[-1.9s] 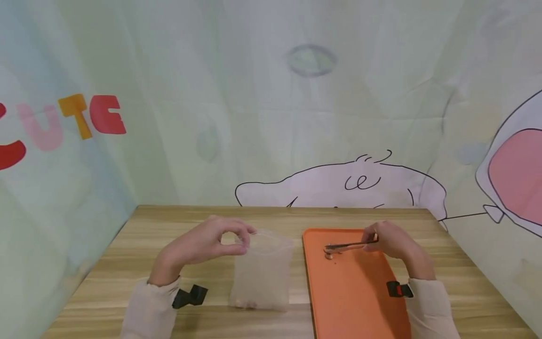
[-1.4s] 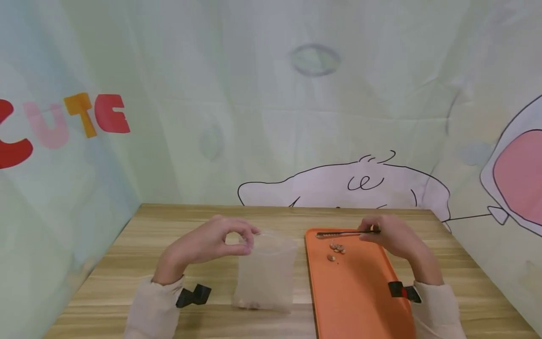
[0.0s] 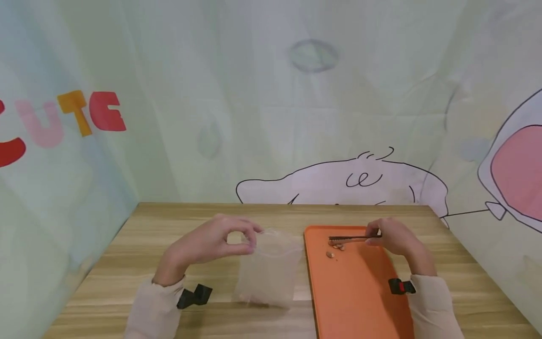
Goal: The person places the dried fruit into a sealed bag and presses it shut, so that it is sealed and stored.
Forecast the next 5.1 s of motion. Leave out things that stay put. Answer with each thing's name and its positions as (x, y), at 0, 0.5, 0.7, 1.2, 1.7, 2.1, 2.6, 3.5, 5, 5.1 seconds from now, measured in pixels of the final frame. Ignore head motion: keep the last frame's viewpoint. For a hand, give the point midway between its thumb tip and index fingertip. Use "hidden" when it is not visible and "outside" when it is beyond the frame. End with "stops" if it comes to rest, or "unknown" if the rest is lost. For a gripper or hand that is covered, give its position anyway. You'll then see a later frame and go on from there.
metal tongs: (357, 238) (334, 227) (323, 234) (353, 233) (354, 248) (348, 227) (347, 218) (365, 239) (341, 216) (347, 218)
small brown nut: (333, 243) (295, 229) hidden hidden hidden hidden hidden hidden hidden hidden
brown and cream nut: (330, 254) (330, 254) (330, 254) (330, 254) (329, 255) (312, 229) hidden hidden hidden hidden
right hand: (354, 240) (332, 230) (323, 234) (349, 236) (353, 250) (345, 232) (344, 225) (365, 243) (339, 221) (344, 223)

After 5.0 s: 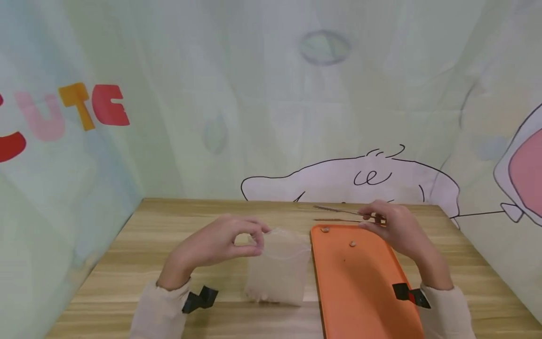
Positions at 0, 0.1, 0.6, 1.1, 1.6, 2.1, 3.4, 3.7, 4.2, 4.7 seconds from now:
clear plastic zip bag: (279, 267) (277, 267) (276, 267) (277, 268) (279, 269) (277, 267) (279, 270) (280, 271) (281, 275) (285, 290)
metal tongs: (350, 216) (356, 218) (349, 230) (353, 214) (343, 229) (384, 234) (336, 239) (359, 223) (379, 251) (386, 277)
greyish pistachio: (325, 230) (325, 230) (325, 230) (318, 211) hidden hidden hidden hidden hidden hidden
beige pistachio: (352, 244) (352, 244) (352, 244) (352, 244) (352, 244) (352, 244) (298, 244) hidden hidden hidden
right hand: (347, 221) (352, 223) (349, 234) (352, 220) (339, 234) (380, 238) (344, 242) (354, 228) (374, 251) (375, 274)

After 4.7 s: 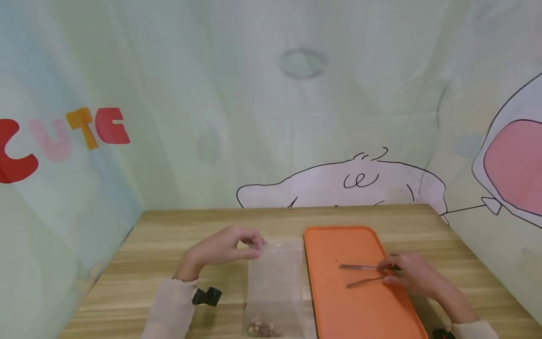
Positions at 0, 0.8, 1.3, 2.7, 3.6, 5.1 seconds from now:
clear plastic zip bag: (278, 289) (272, 280) (281, 262) (274, 273) (271, 278) (278, 275)
left hand: (251, 254) (245, 256) (259, 236) (262, 250) stops
right hand: (367, 272) (287, 253) (293, 241) (272, 250) (269, 255) (277, 252)

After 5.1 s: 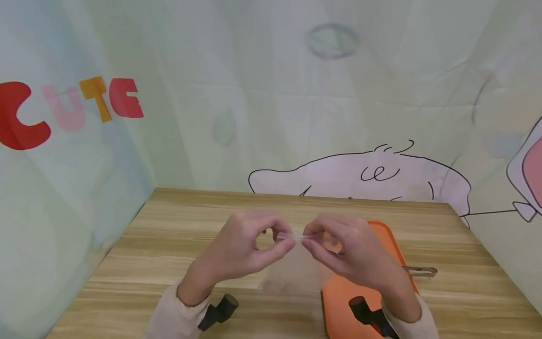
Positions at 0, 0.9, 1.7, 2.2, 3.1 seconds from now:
clear plastic zip bag: (294, 266) (292, 274) (290, 287) (290, 257) (293, 257)
left hand: (279, 240) (278, 238) (276, 251) (263, 239) (253, 236)
right hand: (295, 242) (293, 243) (288, 250) (310, 232) (323, 236)

